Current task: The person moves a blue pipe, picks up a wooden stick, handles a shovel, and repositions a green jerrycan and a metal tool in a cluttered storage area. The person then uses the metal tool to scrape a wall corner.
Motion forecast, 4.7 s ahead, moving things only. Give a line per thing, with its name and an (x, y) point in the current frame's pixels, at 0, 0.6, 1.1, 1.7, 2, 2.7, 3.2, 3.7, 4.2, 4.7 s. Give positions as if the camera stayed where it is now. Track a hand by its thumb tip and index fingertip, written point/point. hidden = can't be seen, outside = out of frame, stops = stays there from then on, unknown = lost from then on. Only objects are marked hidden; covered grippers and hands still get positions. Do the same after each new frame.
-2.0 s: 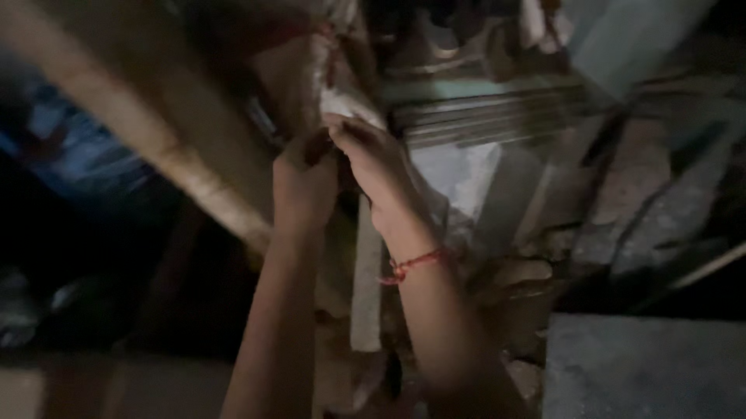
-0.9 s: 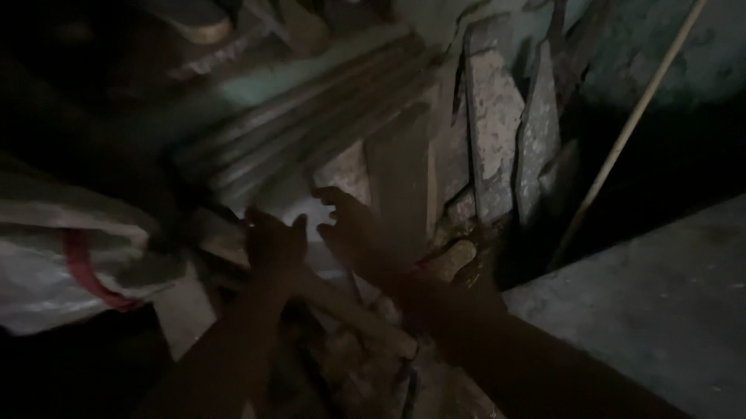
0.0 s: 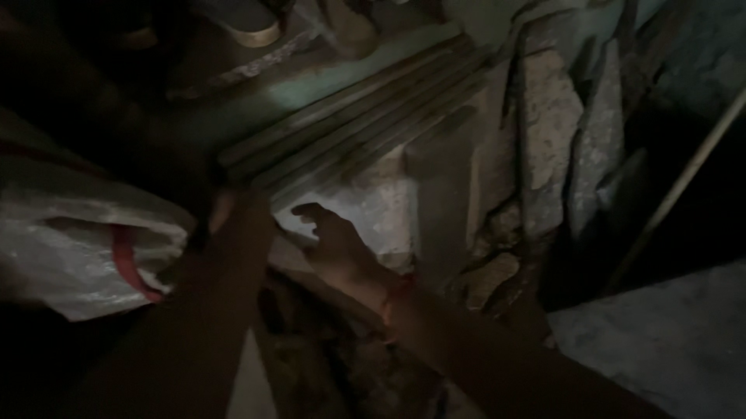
pickaxe with wooden handle: (356, 308) (358, 321) (413, 333) (528, 347) (582, 408) outside outside outside outside outside
left hand: (262, 207)/(225, 201) (270, 220)/(250, 207) (354, 226)/(324, 197) (508, 224)/(483, 177) (617, 251)/(600, 230) (654, 325)/(644, 287) (656, 345)/(653, 311) outside/(700, 376) outside unknown
right hand: (308, 247)/(299, 209) (315, 256)/(306, 221) (338, 261)/(351, 213) (475, 256)/(488, 211) (561, 272)/(568, 249) (624, 342)/(646, 300) (619, 376)/(643, 338) outside/(735, 394) outside outside

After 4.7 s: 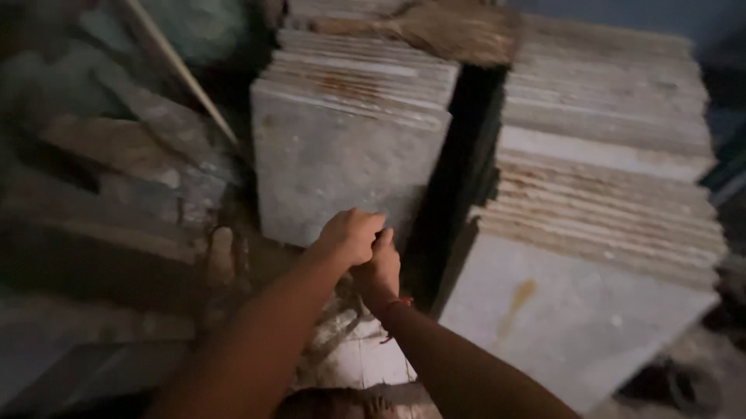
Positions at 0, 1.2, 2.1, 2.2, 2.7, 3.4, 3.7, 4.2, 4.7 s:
pickaxe with wooden handle: (352, 303) (389, 269) (407, 277) (415, 275) (454, 238) (487, 188) stops
left hand: (377, 236)/(373, 229) (409, 212)/(409, 200) (426, 217)/(427, 205) (433, 220)/(434, 206) (468, 184)/(461, 169) (506, 157)/(501, 123) (496, 162)/(494, 136) (505, 163)/(498, 143) (508, 164)/(502, 145)
right hand: (345, 250)/(374, 239) (386, 222)/(414, 210) (407, 222)/(424, 217) (416, 226)/(433, 222) (447, 194)/(464, 182) (492, 159)/(512, 142) (488, 160)/(505, 138) (494, 170)/(503, 151) (498, 169)/(515, 157)

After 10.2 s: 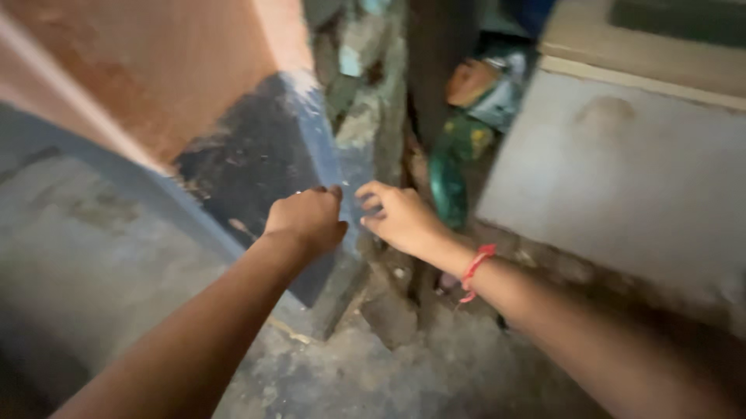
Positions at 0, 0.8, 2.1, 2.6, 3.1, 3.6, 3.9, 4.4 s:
hoe-like shovel with bamboo handle: (379, 285) (382, 302) (400, 273) (395, 267) (398, 266) (394, 271) (395, 275) (415, 270)
left hand: (342, 227)/(333, 202) (364, 273)/(358, 242) (408, 226)/(399, 207) (405, 212)/(396, 200) (399, 206)/(394, 194) (388, 207)/(381, 200) (386, 219)/(380, 209) (424, 234)/(424, 213)
right hand: (364, 221)/(360, 195) (366, 276)/(357, 244) (398, 234)/(401, 220) (387, 228)/(401, 200) (385, 220)/(392, 202) (372, 227)/(382, 205) (372, 233)/(381, 214) (412, 236)/(422, 216)

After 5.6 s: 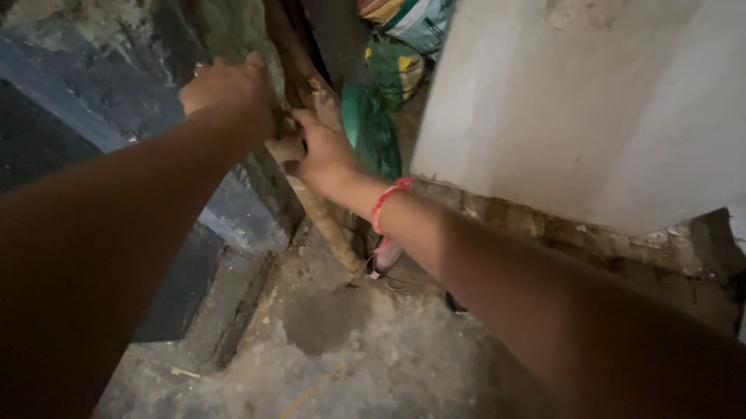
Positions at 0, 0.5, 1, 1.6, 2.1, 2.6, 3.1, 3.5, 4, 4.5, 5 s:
hoe-like shovel with bamboo handle: (321, 215) (313, 218) (313, 250) (402, 384) (411, 367) (411, 367) (411, 367) (393, 313) (411, 329) (411, 320) (399, 303)
left hand: (283, 125)/(245, 70) (296, 148)/(247, 82) (324, 190)/(311, 168) (307, 322)/(266, 300) (338, 325)/(300, 315) (436, 341)/(395, 327) (434, 418)/(409, 397) outside/(408, 404) (442, 406)/(432, 384) outside/(446, 403) outside/(444, 404)
right hand: (284, 165)/(290, 109) (291, 161)/(304, 111) (339, 204)/(336, 163) (329, 295)/(335, 288) (399, 319)/(392, 309) (436, 342)/(437, 320) outside outside/(427, 416) (446, 403)/(444, 390) outside/(448, 415) outside/(452, 409)

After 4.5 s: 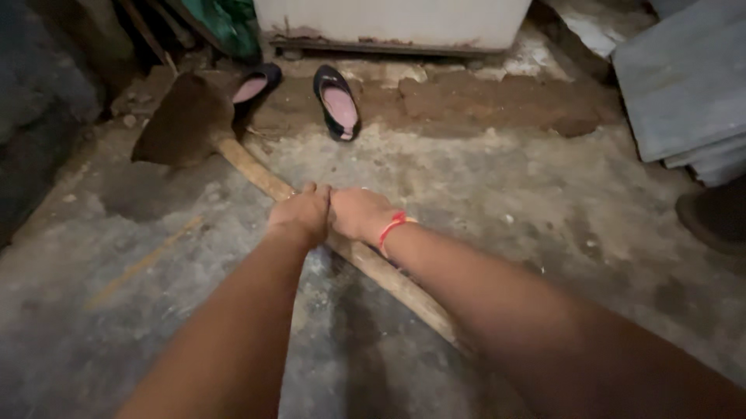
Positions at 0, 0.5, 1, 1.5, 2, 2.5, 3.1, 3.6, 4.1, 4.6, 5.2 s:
hoe-like shovel with bamboo handle: (315, 221) (301, 217) (304, 217) (318, 145) outside (319, 28) (298, 58) (409, 45) (433, 49) (475, 46) (637, 89)
left hand: (323, 217)/(327, 193) (329, 245)/(341, 227) (351, 233)/(355, 228) (361, 131)/(364, 125) outside outside (289, 76)/(267, 47) (427, 54)/(413, 10) (524, 67)/(508, 43) (583, 67)/(563, 49) (686, 89)/(659, 90)
right hand: (339, 218)/(335, 209) (348, 252)/(355, 234) (366, 250)/(369, 238) (386, 138)/(375, 114) outside outside (253, 43)/outside (414, 2)/outside (514, 35)/outside (579, 34)/outside (725, 66)/outside

